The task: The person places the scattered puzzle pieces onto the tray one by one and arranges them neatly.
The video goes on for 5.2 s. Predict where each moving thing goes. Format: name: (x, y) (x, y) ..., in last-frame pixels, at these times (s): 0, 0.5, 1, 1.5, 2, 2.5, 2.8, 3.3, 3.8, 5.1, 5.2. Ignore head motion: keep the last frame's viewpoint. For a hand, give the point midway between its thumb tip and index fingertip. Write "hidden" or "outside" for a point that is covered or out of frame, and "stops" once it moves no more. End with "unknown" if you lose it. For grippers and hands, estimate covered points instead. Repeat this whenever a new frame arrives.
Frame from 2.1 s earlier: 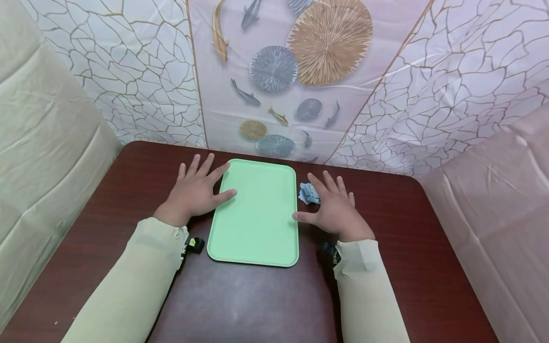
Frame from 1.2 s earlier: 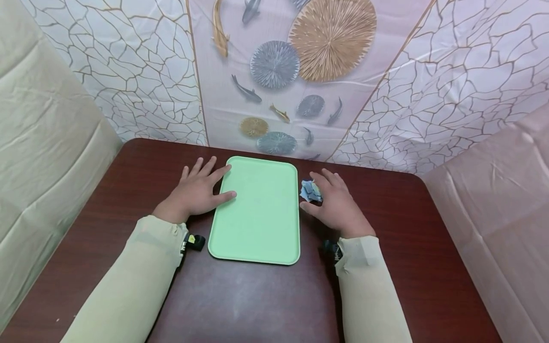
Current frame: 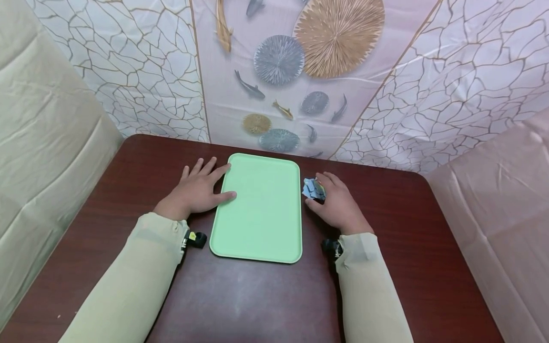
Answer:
red, yellow and blue puzzle piece: (318, 191) (318, 186) (317, 188) (317, 189) (316, 191) (316, 192) (315, 191) (316, 190) (317, 187) (260, 164) (258, 163)
right hand: (317, 186) (323, 184) (320, 185) (321, 190) (319, 192) (317, 193) (316, 191) (318, 187) (318, 184) (261, 166) (258, 165)

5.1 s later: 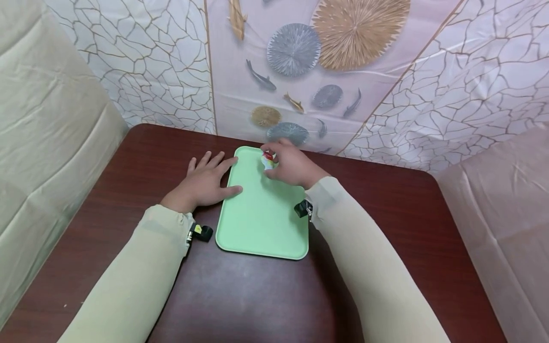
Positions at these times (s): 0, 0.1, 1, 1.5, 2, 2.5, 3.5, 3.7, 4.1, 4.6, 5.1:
red, yellow and blue puzzle piece: (269, 159) (266, 157) (250, 160) (245, 162) (246, 164) stops
right hand: (269, 161) (266, 159) (250, 164) (246, 167) (247, 165) (258, 152) (309, 167) (315, 169) (333, 173) (340, 182) (337, 189)

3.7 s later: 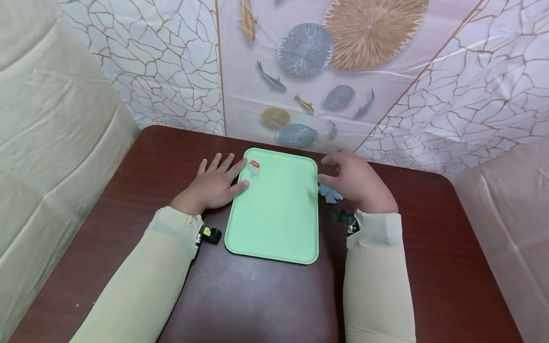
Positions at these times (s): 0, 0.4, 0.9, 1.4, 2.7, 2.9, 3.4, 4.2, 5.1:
light blue puzzle piece with dark mark: hidden (343, 191) (343, 191) (342, 189) (342, 188) (344, 185) (347, 172) (331, 157) (303, 158)
right hand: (326, 171) (344, 176) (351, 184) (348, 191) (349, 191) (350, 189) (352, 176) (335, 160) (307, 161)

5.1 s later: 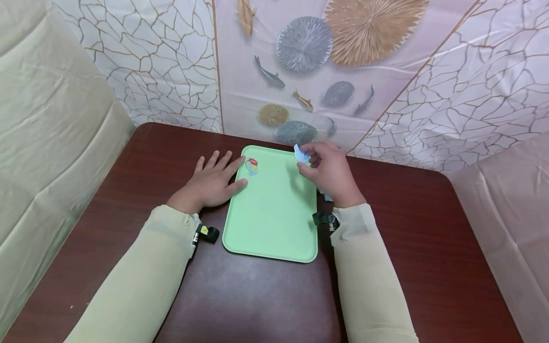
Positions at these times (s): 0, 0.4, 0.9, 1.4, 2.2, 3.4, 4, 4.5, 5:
light blue puzzle piece with dark mark: (302, 155) (290, 157) (281, 160) (275, 166) (273, 169) stops
right hand: (305, 158) (294, 162) (285, 165) (280, 169) (278, 171) (279, 174) (295, 174) (313, 174) (328, 175)

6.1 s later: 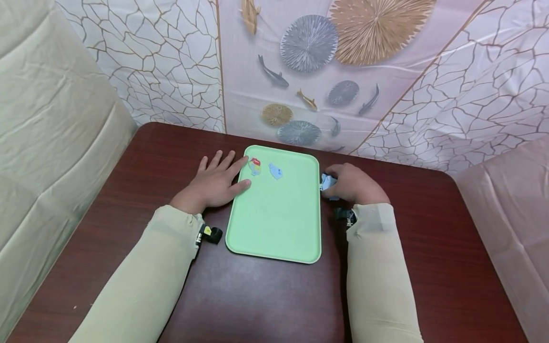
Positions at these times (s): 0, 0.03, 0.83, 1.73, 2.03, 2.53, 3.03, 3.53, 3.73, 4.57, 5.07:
light blue puzzle piece: (329, 182) (328, 182) (328, 178) (324, 158) (315, 157) (300, 164) (293, 168) stops
right hand: (328, 184) (328, 184) (332, 183) (325, 159) (318, 159) (305, 163) (297, 171) (296, 170) (297, 170) (296, 169) (303, 166)

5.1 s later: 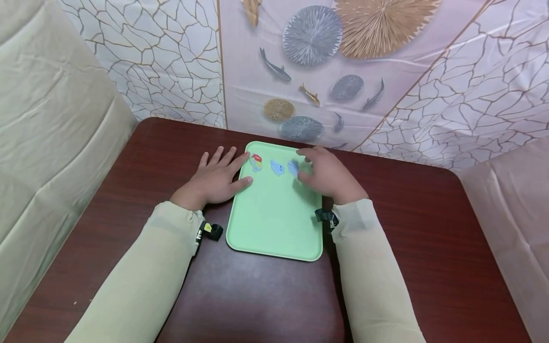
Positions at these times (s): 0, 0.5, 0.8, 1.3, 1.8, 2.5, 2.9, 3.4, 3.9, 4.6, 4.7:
small pale puzzle piece: hidden hidden hidden hidden (328, 178) (328, 178) (328, 177) (326, 168) (313, 165) (307, 163) (306, 164)
right hand: (305, 163) (319, 162) (329, 167) (337, 184) (335, 186) (337, 189) (341, 184) (334, 173) (322, 169) (314, 169) (314, 169)

